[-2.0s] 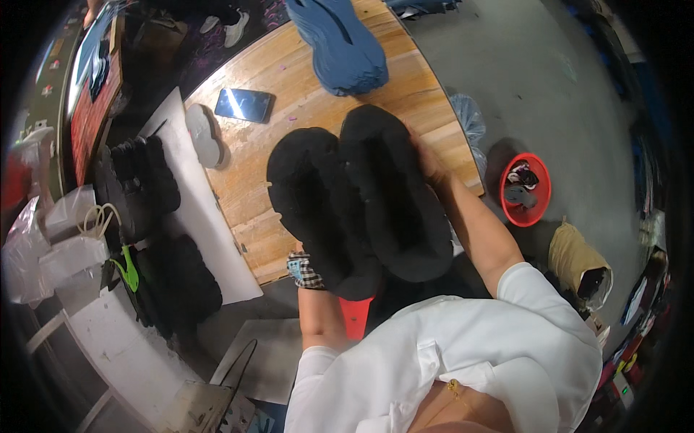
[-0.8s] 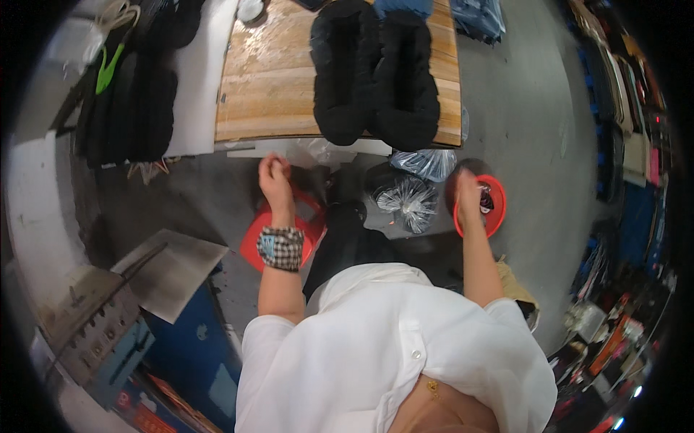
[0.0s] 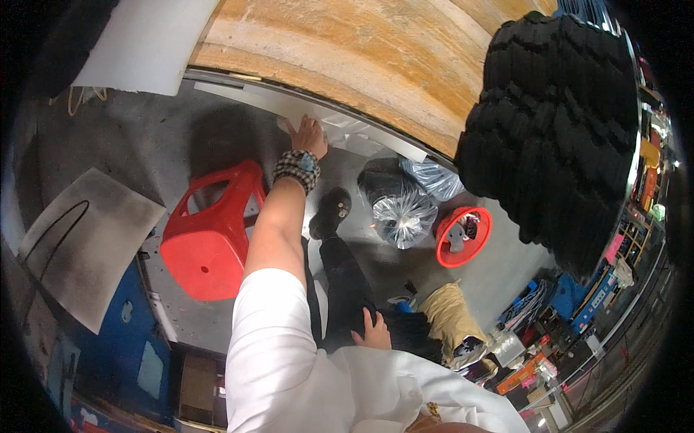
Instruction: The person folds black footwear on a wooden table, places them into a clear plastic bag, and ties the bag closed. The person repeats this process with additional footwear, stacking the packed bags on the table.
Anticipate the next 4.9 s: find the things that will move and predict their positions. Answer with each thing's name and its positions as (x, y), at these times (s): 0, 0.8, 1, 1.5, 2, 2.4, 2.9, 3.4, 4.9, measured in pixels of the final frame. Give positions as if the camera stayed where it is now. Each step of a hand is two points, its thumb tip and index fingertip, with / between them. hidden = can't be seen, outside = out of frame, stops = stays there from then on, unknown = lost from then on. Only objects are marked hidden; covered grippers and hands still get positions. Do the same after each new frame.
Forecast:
clear plastic bag: (331, 132) (271, 295) (319, 339) (475, 416) (344, 421) (226, 409) outside hidden (512, 103)
left hand: (325, 139)/(321, 125) (286, 376)/(291, 376) (311, 414)/(324, 414) outside outside (258, 426)/(254, 417) unknown
right hand: (352, 335)/(367, 309) (305, 311)/(301, 301) (449, 374)/(425, 368) outside/(598, 421) outside outside (574, 399)/(580, 383) (633, 349)/(638, 342) (500, 202)/(494, 189)

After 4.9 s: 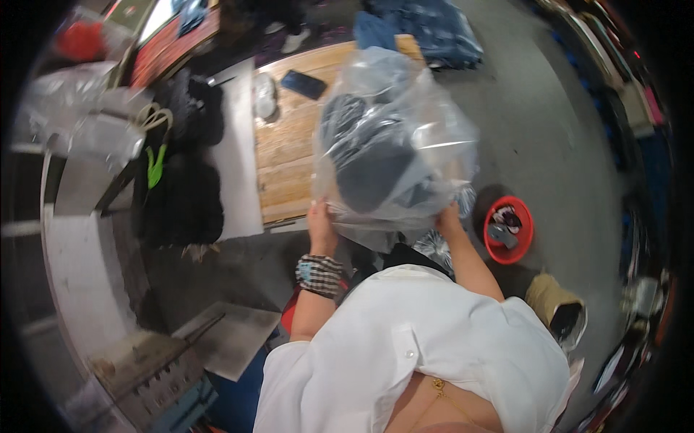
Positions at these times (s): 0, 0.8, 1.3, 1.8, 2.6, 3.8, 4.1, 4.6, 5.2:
stack of black fabric shoe pieces: (382, 154) (382, 154) (382, 154) (382, 154) (374, 158) (375, 164) (376, 172) (360, 175) (334, 149)
clear plastic bag: (390, 146) (369, 151) (368, 157) (373, 170) (377, 169) (375, 160) (377, 166) (362, 163) (334, 157)
left hand: (321, 197)/(326, 197) (298, 181)/(312, 177) (312, 159)/(322, 165) (312, 172)/(318, 179) (315, 166)/(331, 166) (333, 173)/(339, 182) (335, 165)/(341, 174) (320, 187)/(322, 198) (272, 146)/(285, 156)
right hand: (438, 195)/(434, 190) (431, 169)/(426, 172) (419, 138)/(410, 146) (411, 137)/(419, 141) (436, 140)/(428, 151) (413, 146)/(412, 151) (417, 145)/(413, 149) (403, 143)/(396, 146) (373, 166)/(372, 162)

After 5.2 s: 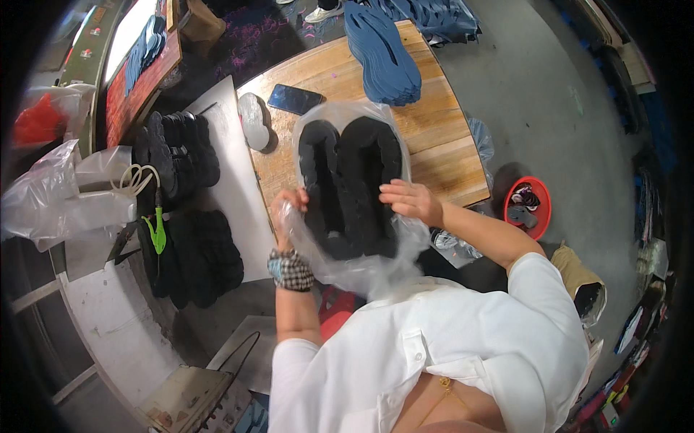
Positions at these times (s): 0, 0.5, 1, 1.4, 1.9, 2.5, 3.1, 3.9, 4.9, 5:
stack of black fabric shoe pieces: (349, 189) (368, 209) stops
clear plastic bag: (351, 204) (357, 205) (354, 191) (344, 190) (353, 231) (362, 309) (383, 207) (363, 213) (364, 200) (365, 200)
left hand: (279, 203)/(295, 207) (279, 229)/(283, 202) (383, 219)/(357, 187) (388, 222)/(380, 191) (333, 351)/(326, 343) (115, 393)/(109, 369) (412, 367)/(438, 382) (348, 199)/(341, 177) (375, 235)/(374, 213) (370, 253)/(371, 230)
right hand: (396, 207)/(395, 204) (434, 210)/(416, 180) (356, 106)/(362, 90) (331, 64)/(319, 85) (422, 1)/(389, 21) (569, 92)/(557, 124) (326, 294)/(287, 219) (399, 267)/(369, 209) (367, 210)/(365, 176) (363, 202)/(362, 172)

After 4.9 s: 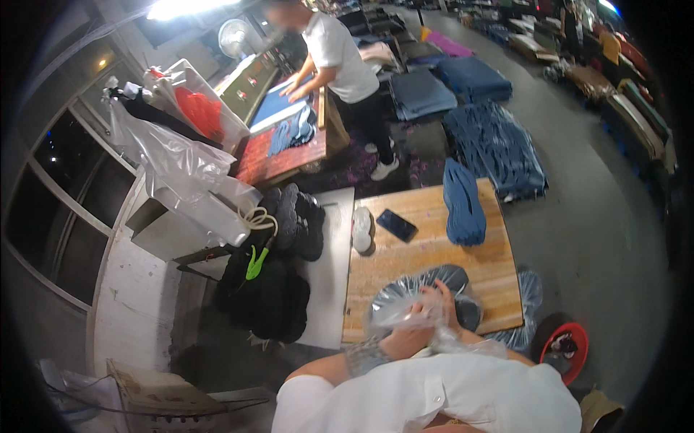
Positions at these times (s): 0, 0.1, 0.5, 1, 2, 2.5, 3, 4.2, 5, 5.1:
left hand: (427, 327)/(431, 310) (420, 336)/(426, 318) (417, 323)/(442, 324) (410, 313)/(409, 310) (416, 307)/(432, 295) (394, 309)/(398, 300) (408, 314)/(418, 322) (459, 293)/(461, 285) (415, 310)/(415, 306) (413, 312)/(416, 308)
right hand: (425, 312)/(431, 290) (424, 308)/(429, 288) (417, 307)/(424, 282) (415, 319)/(415, 304) (420, 317)/(411, 310) (418, 316)/(417, 311) (421, 307)/(426, 321) (434, 323)/(435, 316) stops

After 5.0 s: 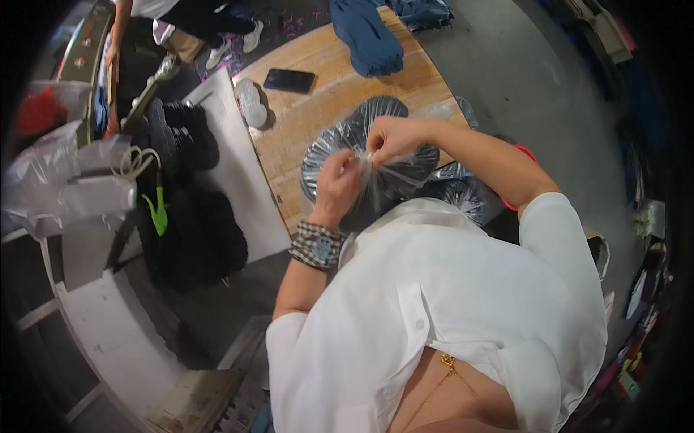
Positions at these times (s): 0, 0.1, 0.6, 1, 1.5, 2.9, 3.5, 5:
left hand: (356, 165)/(354, 161) (355, 169)/(356, 163) (356, 129)/(349, 129) (340, 163)/(335, 163) (370, 168)/(367, 161) (361, 167)/(358, 154) (364, 160)/(357, 154) (369, 165)/(356, 166)
right hand: (380, 165)/(379, 161) (375, 165)/(376, 163) (377, 171)/(374, 163) (364, 160)/(365, 157) (361, 156)/(361, 157) (369, 157)/(366, 150) (374, 162)/(373, 154) (371, 172)/(357, 156)

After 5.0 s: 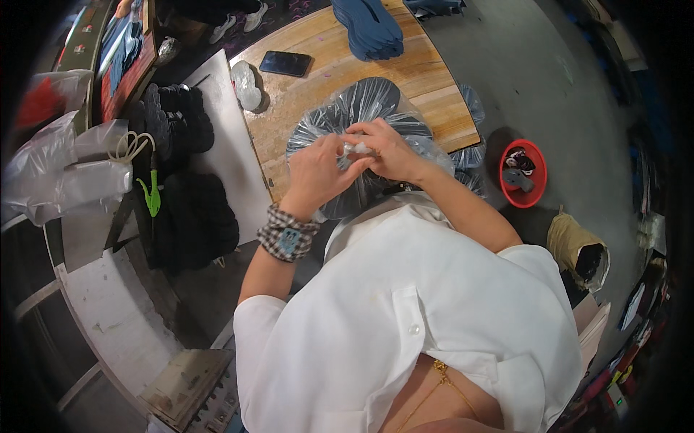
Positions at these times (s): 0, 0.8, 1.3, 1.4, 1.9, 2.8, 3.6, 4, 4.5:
stack of black fabric shoe pieces: (360, 146) (360, 146) (348, 150) (359, 153) (426, 202) (512, 244) (506, 236) stops
clear plastic bag: (360, 146) (356, 150) (352, 153) (361, 156) (426, 206) (512, 246) (507, 235) stops
left hand: (355, 152)/(341, 153) (277, 171)/(284, 174) (312, 205)/(307, 195) (312, 199)/(313, 189) (338, 214)/(332, 198) (367, 265)/(364, 265) (378, 262)/(373, 263) (382, 231)/(376, 231) (320, 246)/(319, 238)
right hand: (359, 159)/(345, 143) (387, 168)/(383, 135) (373, 180)/(394, 191) (368, 188)/(386, 209) (441, 273)/(447, 282) (507, 260)/(502, 264) (477, 263)/(473, 270) (473, 261)/(468, 262) (430, 203)/(427, 202)

